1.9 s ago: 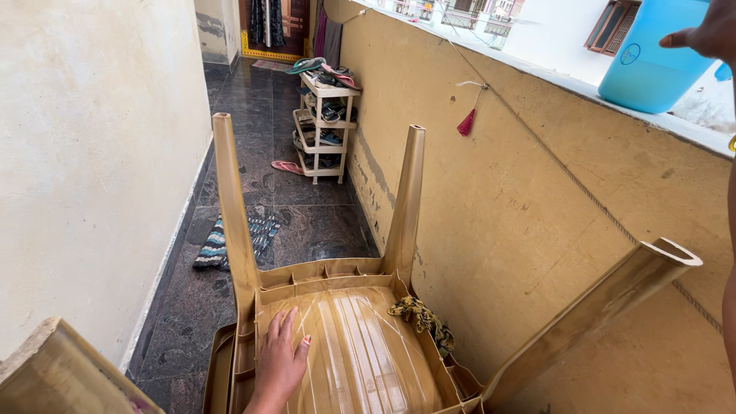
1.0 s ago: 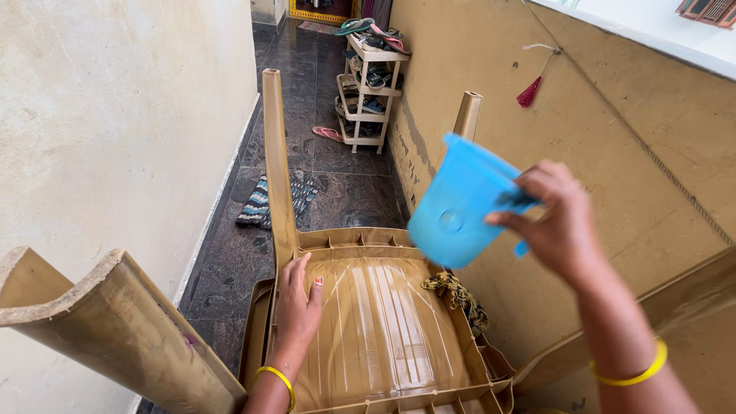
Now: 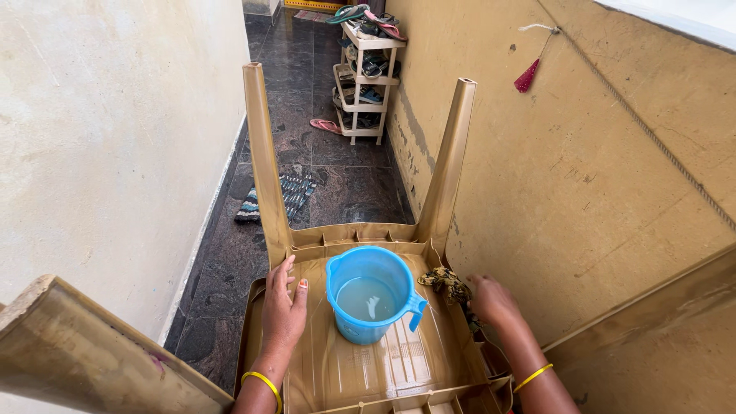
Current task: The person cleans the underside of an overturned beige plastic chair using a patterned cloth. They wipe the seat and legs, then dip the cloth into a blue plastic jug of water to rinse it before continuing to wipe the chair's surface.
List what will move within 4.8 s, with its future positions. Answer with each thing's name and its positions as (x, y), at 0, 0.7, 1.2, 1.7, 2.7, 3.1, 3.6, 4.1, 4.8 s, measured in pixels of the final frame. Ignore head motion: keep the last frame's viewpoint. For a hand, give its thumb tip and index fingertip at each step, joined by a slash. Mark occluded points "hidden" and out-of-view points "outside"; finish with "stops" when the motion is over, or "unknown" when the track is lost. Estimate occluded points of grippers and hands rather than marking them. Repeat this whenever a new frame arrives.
yellow and black patterned cloth: (450, 286) (411, 220) (381, 304) (380, 307) (379, 314) (395, 304) (426, 286) (431, 289) (410, 289)
left hand: (304, 283)/(291, 255) (302, 281)/(292, 252) (381, 294)/(385, 291) (375, 326)/(375, 322) (388, 302)/(385, 302) (369, 304)/(385, 303) (421, 261)/(435, 251) (401, 295)/(407, 258) (405, 302)/(402, 235)
right hand: (473, 304)/(471, 278) (444, 219)/(443, 211) (427, 290)/(418, 278) (436, 294)/(430, 280) (460, 274)/(452, 261) (461, 275)/(453, 264) (437, 317)/(438, 263) (445, 282)/(440, 267) (433, 314)/(430, 270)

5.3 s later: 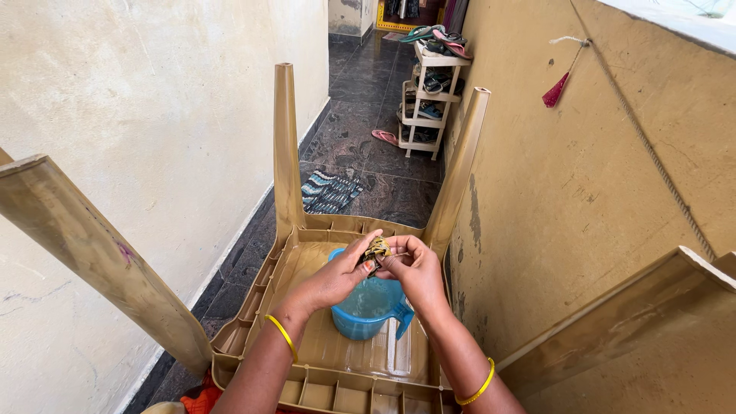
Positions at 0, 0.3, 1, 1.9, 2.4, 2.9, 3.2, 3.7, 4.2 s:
yellow and black patterned cloth: (375, 252) (365, 252) (382, 273) (373, 271) (369, 277) (377, 272) (382, 259) (313, 269) (318, 301)
left hand: (374, 267)/(380, 229) (371, 270)/(373, 230) (363, 283)/(397, 250) (371, 287)/(373, 290) (363, 282)/(374, 269) (371, 280)/(367, 265) (375, 267)/(374, 254) (312, 271)/(316, 273) (326, 303)/(323, 297)
right hand: (384, 257)/(384, 244) (377, 267)/(382, 237) (382, 280)/(393, 272) (373, 273)/(379, 257) (376, 248)/(378, 264) (384, 244)/(383, 266) (392, 238)/(388, 257) (396, 265)/(404, 255) (396, 279)/(402, 280)

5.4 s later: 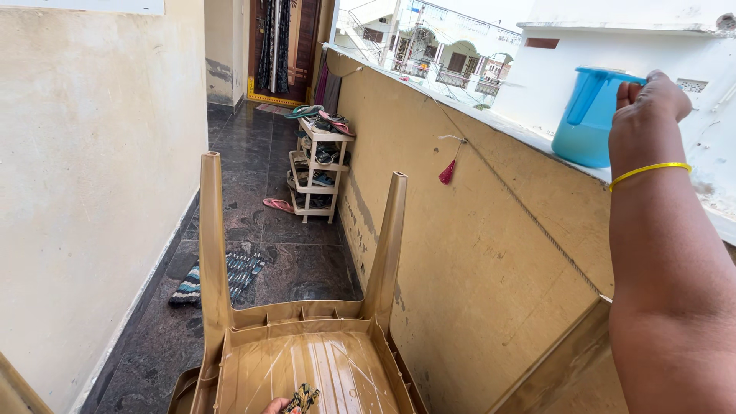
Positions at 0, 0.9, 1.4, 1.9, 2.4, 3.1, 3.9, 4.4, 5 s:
yellow and black patterned cloth: (301, 399) (286, 378) (297, 375) (300, 378) (298, 379) (298, 383) (333, 381) (344, 354) (309, 387)
left hand: (302, 384)/(300, 378) (294, 383)/(295, 366) (299, 372)/(296, 366) (291, 381)/(290, 351) (294, 386)/(292, 363) (265, 360)/(266, 353) (294, 386)/(290, 362) (302, 375)/(305, 352) (245, 362)/(242, 340)
right hand: (656, 72)/(650, 78) (304, 371)/(301, 367) (307, 384)/(307, 360) (319, 377)/(317, 361) (322, 364)/(318, 365) (347, 365)/(350, 362) (349, 352)/(343, 352) (385, 332)/(386, 337) outside/(290, 413)

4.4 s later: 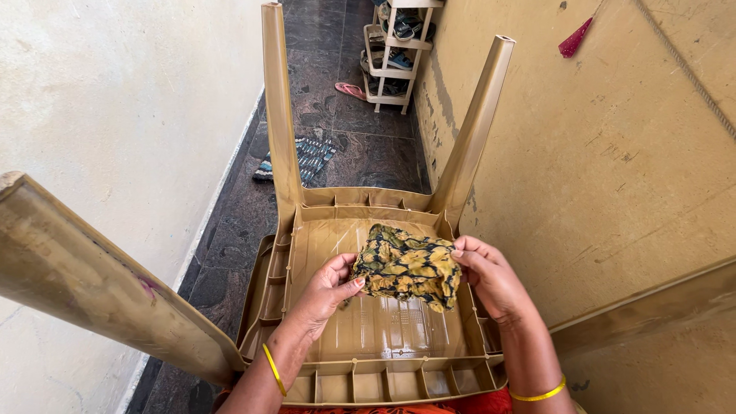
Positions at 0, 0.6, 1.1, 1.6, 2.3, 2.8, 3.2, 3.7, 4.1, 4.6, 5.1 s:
yellow and black patterned cloth: (407, 267) (368, 290) (413, 235) (403, 301) (414, 301) (461, 318) (318, 314) (430, 287) (414, 227) (317, 208) (305, 252)
left hand: (363, 280)/(367, 258) (309, 259)/(306, 238) (319, 270)/(320, 252) (321, 271)/(325, 258) (381, 319)/(390, 301) (471, 334)/(460, 345) (330, 309)/(312, 296) (446, 323)/(448, 302) (431, 248)/(430, 235) (324, 235)/(319, 221) (296, 281)/(290, 281)
right hand: (455, 251)/(456, 257) (361, 328)/(349, 311) (428, 255)/(427, 241) (364, 326)/(363, 325) (456, 276)/(453, 265) (447, 268)/(444, 263) (443, 274)/(439, 270) (455, 260)/(452, 255) (448, 266)/(446, 262) (435, 275)/(431, 272) (435, 293)/(430, 290)

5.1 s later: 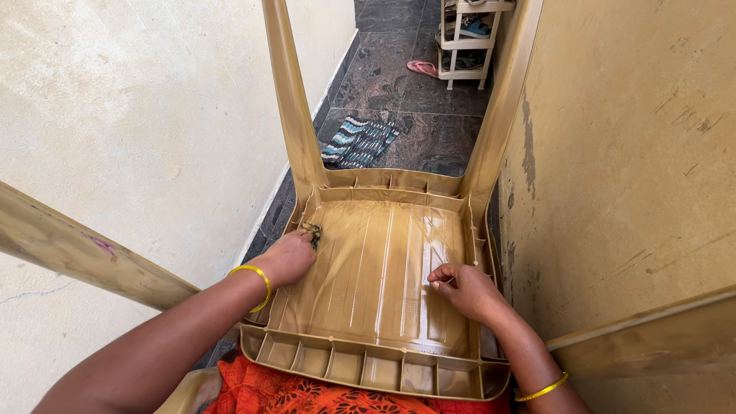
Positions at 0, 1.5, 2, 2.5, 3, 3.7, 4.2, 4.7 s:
yellow and black patterned cloth: (312, 235) (459, 333) (415, 292) (430, 257) (439, 218) (412, 335) (354, 332) (379, 294)
left hand: (303, 262)/(300, 261) (453, 343)/(459, 334) (334, 263)/(337, 243) (331, 281)/(335, 248) (326, 276)/(330, 247) (306, 234)/(298, 212) (308, 234)/(303, 216) (311, 239)/(307, 220)
right hand: (435, 286)/(433, 281) (448, 261)/(442, 259) (432, 267)/(428, 261) (401, 287)/(424, 258) (449, 228)/(447, 217) (406, 337)/(400, 340) (364, 339)/(352, 336) (399, 264)/(379, 259)

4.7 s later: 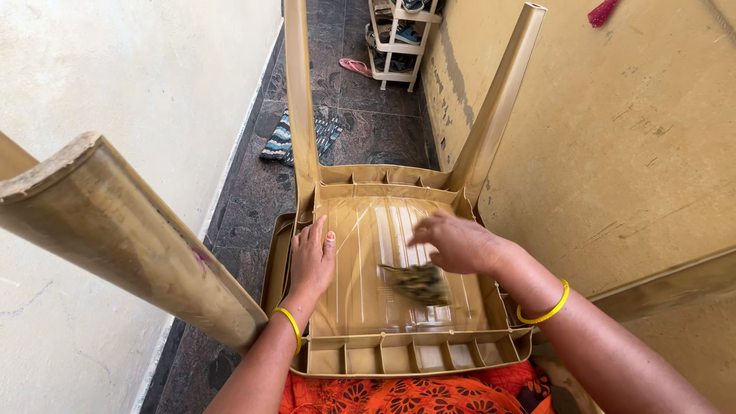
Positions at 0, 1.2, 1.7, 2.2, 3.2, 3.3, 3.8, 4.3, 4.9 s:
yellow and black patterned cloth: (416, 283) (444, 270) (350, 293) (415, 242) (442, 214) (446, 225) (481, 322) (342, 298) (373, 239)
left hand: (332, 234)/(324, 216) (339, 243)/(331, 224) (336, 238)/(330, 219) (321, 225)/(311, 209) (323, 228)/(314, 212) (323, 227)/(315, 212) (321, 226)/(313, 210) (297, 219)/(305, 200) (370, 266)/(363, 244)
right hand: (438, 252)/(415, 250) (467, 293)/(469, 284) (360, 312)/(363, 301) (417, 250)/(429, 238) (436, 228)/(446, 217) (437, 242)/(445, 234) (463, 334)/(461, 331) (343, 284)/(339, 286) (401, 231)/(408, 215)

